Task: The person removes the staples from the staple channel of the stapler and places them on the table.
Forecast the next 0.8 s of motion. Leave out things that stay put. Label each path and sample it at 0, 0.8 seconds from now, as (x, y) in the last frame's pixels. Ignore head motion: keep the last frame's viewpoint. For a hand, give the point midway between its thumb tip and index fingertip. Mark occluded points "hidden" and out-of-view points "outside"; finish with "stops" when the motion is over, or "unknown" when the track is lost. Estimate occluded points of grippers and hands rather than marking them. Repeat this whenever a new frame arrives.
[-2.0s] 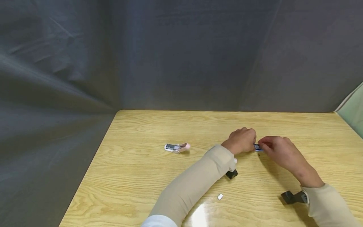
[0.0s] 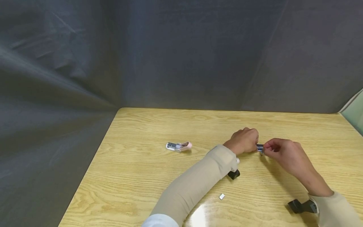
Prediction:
small silver strip of staples: (262, 149) (259, 168)
right hand: (268, 150) (264, 166)

